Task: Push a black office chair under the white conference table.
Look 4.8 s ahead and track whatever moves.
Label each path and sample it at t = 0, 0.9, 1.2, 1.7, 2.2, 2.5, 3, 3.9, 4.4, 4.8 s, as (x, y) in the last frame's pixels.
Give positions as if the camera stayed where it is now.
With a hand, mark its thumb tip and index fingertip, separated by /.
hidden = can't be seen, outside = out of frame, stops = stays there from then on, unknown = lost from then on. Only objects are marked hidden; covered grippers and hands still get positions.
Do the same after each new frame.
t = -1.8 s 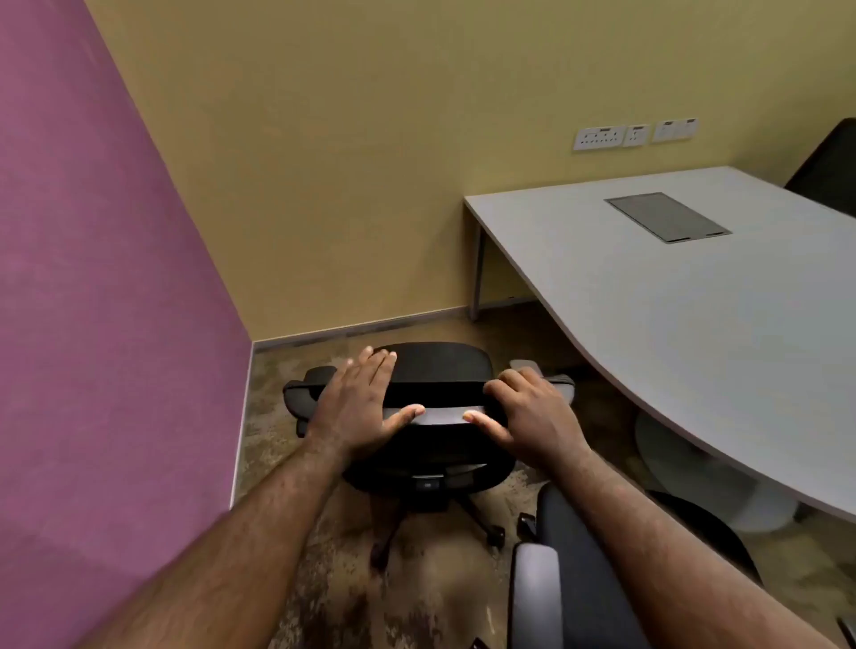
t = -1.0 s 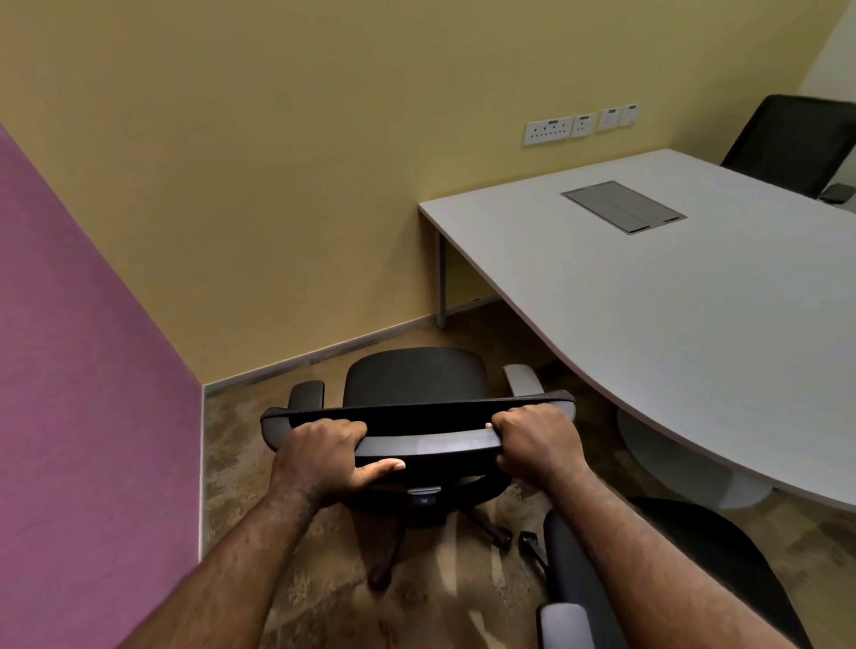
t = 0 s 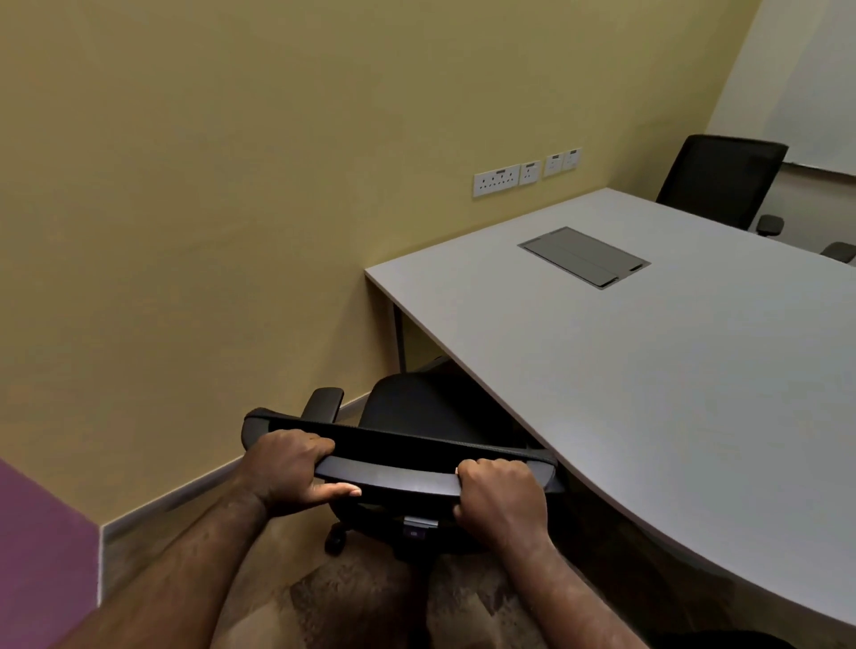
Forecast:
black mesh-back office chair: (408, 484) (411, 419) (411, 406) (414, 391) (421, 380) (421, 380) (426, 372) (434, 373) stops
left hand: (358, 485)/(322, 460) (338, 329)/(326, 318) (344, 308)/(333, 299) (346, 284)/(341, 274) (354, 264)/(352, 260) (354, 264)/(352, 259) (355, 269)/(362, 256) (453, 270)/(476, 235) (637, 418)/(683, 350) outside
right hand: (466, 501)/(470, 495) (401, 360)/(402, 364) (401, 335)/(400, 341) (390, 310)/(387, 315) (396, 298)/(394, 301) (395, 298)/(393, 300) (382, 299)/(399, 290) (478, 335)/(549, 317) (715, 591)/outside unknown

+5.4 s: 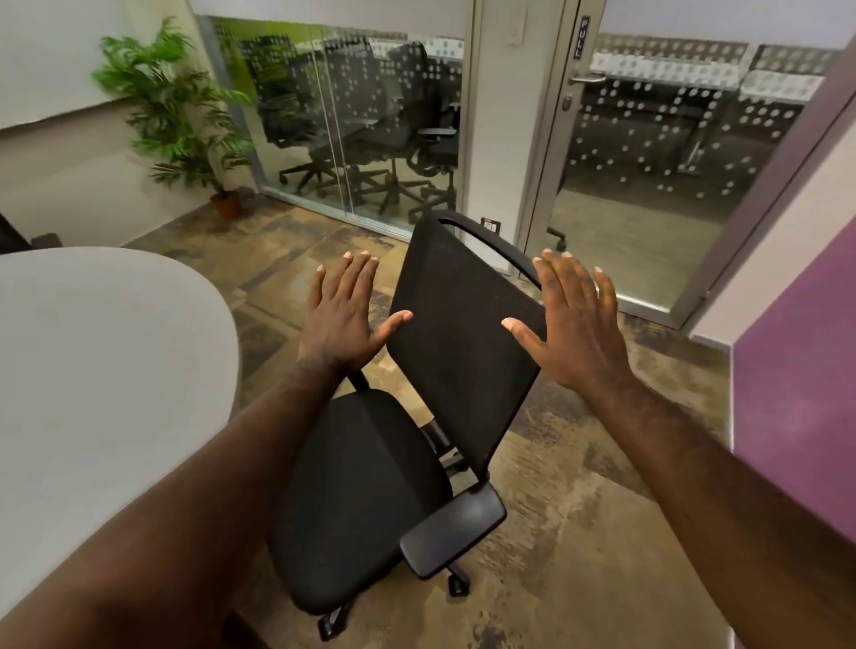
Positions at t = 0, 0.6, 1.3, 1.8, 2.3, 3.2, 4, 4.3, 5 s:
black mesh-back office chair: (428, 428) (428, 428) (428, 428) (426, 414) (417, 424) (411, 424) (369, 461) (351, 482) (295, 494)
left hand: (405, 309)/(369, 259) (475, 249)/(433, 221) (419, 235)/(372, 224) (387, 252)/(337, 248) (459, 264)/(419, 287) (522, 277)/(528, 282) (476, 343)/(473, 352) (446, 377)/(440, 390) (342, 412)/(331, 426)
right hand: (511, 316)/(545, 259) (569, 244)/(578, 202) (492, 219)/(473, 186) (459, 225)/(428, 202) (466, 243)/(448, 238) (478, 249)/(475, 241) (444, 282)/(440, 274) (426, 304)/(422, 298) (354, 329)/(350, 321)

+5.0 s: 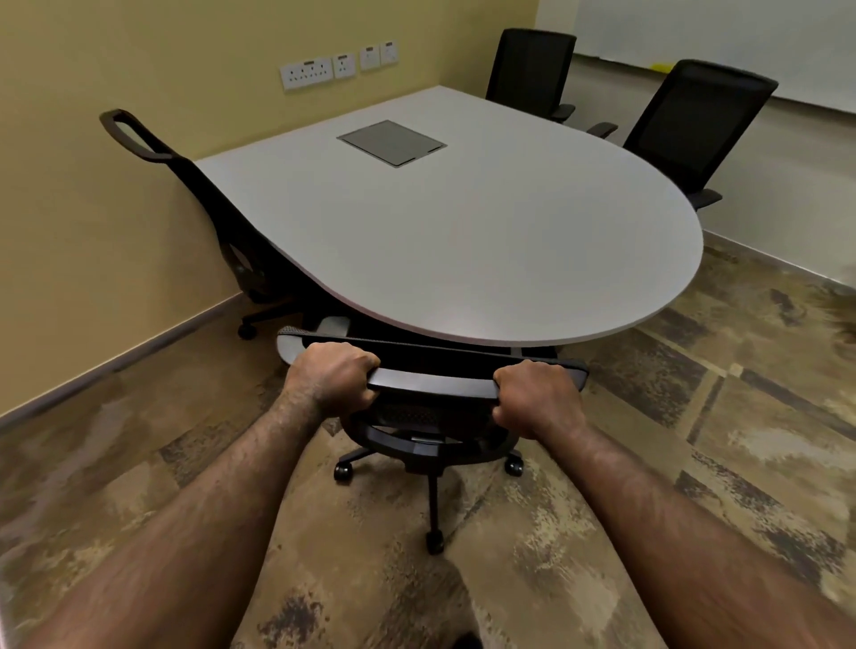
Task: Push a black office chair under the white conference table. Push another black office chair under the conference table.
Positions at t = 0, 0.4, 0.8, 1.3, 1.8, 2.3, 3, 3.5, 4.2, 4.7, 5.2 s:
black mesh-back office chair: (431, 412) (421, 397) (414, 401) (424, 432) (449, 420) (454, 397) (448, 373) (444, 362) stops
left hand: (378, 383)/(371, 375) (357, 353)/(347, 347) (341, 358)/(331, 352) (352, 408)/(337, 401) (392, 384)/(372, 378) (406, 344)/(391, 339) (396, 310)/(382, 303) (388, 287)/(375, 281) (397, 288)/(386, 283) (401, 298)/(389, 285) (418, 289)/(417, 235)
right hand: (499, 406)/(506, 398) (474, 382)/(479, 376) (453, 391)/(461, 385) (471, 449)/(480, 445) (503, 424)/(515, 417) (512, 377)/(521, 370) (494, 337)/(501, 329) (480, 315)/(488, 308) (493, 312)/(500, 307) (486, 321)/(499, 310) (479, 317)/(525, 258)

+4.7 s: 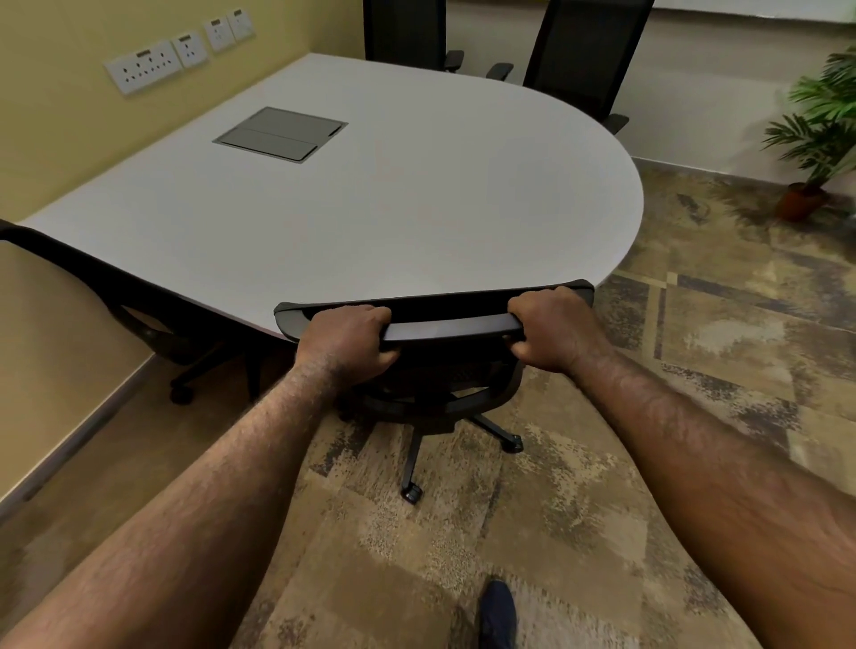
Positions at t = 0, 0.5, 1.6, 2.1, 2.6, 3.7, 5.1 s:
black mesh-back office chair: (433, 371) (435, 366) (489, 360) stops
left hand: (402, 345)/(382, 333) (437, 340)/(407, 267) (751, 186)/(715, 98) (823, 129)/(791, 68) (820, 119)/(796, 72) (764, 63)/(737, 43) outside
right hand: (510, 340)/(519, 323) (515, 347)/(549, 261) outside outside outside (811, 69)/(827, 48) outside

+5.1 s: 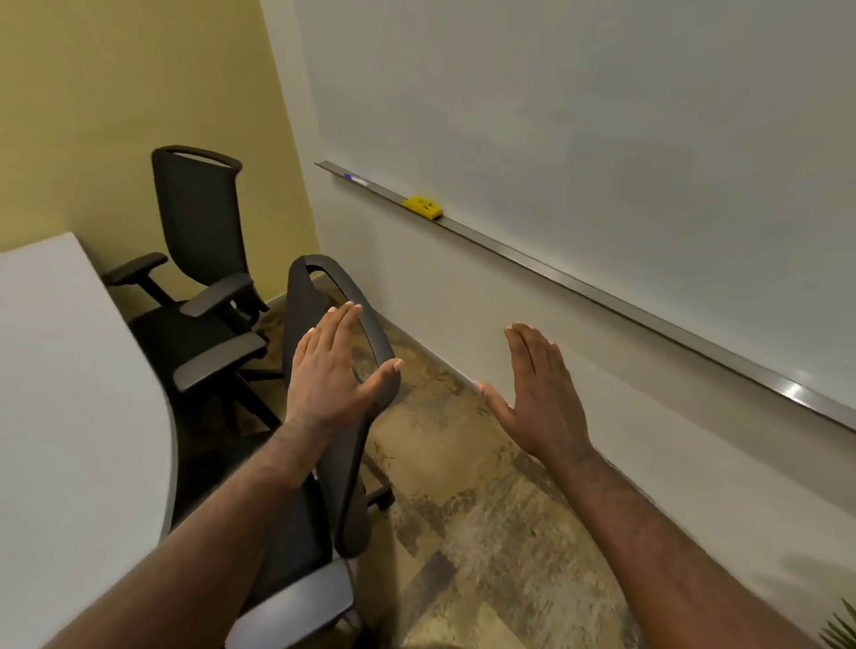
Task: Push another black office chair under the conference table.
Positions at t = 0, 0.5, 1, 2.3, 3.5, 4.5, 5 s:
black mesh-back office chair: (314, 475) (314, 475) (314, 475) (314, 475) (274, 441) (276, 424) (287, 449)
left hand: (395, 357)/(354, 304) (363, 237)/(313, 211) (284, 210)/(234, 200) (222, 325)/(188, 348) (207, 349)/(173, 388) (242, 338)/(187, 367) (265, 368)/(208, 386)
right hand: (481, 379)/(512, 329) (430, 245)/(438, 208) (352, 230)/(349, 201) (245, 316)/(224, 309) (244, 371)/(235, 349) (191, 364)/(204, 375) (216, 385)/(223, 390)

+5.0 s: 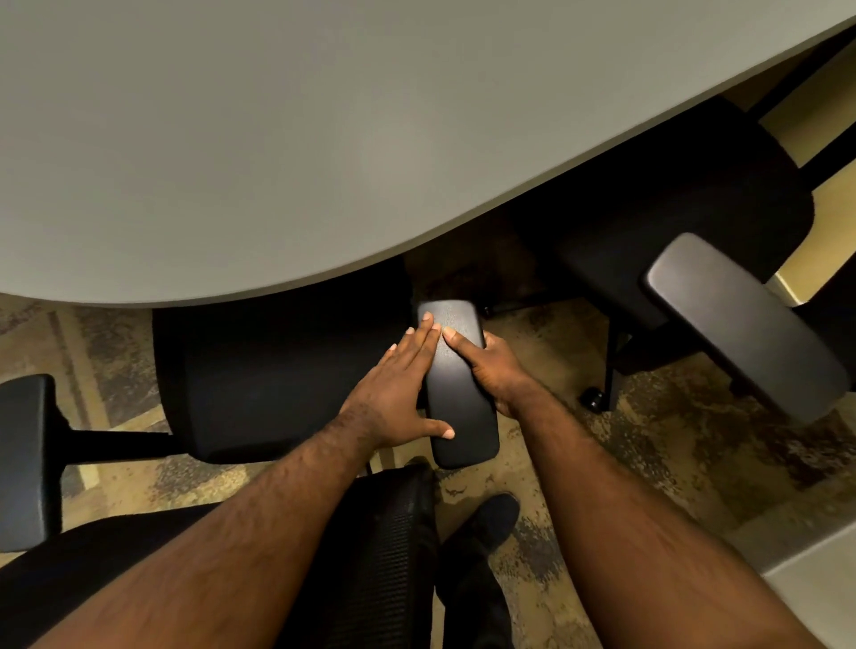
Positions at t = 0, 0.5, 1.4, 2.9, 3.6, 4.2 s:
black mesh-back office chair: (274, 462) (269, 464) outside outside outside outside
left hand: (460, 434)/(437, 319) (456, 424)/(431, 315) outside/(164, 592) unknown
right hand: (442, 332)/(446, 339) (451, 336)/(477, 317) outside/(403, 627) unknown

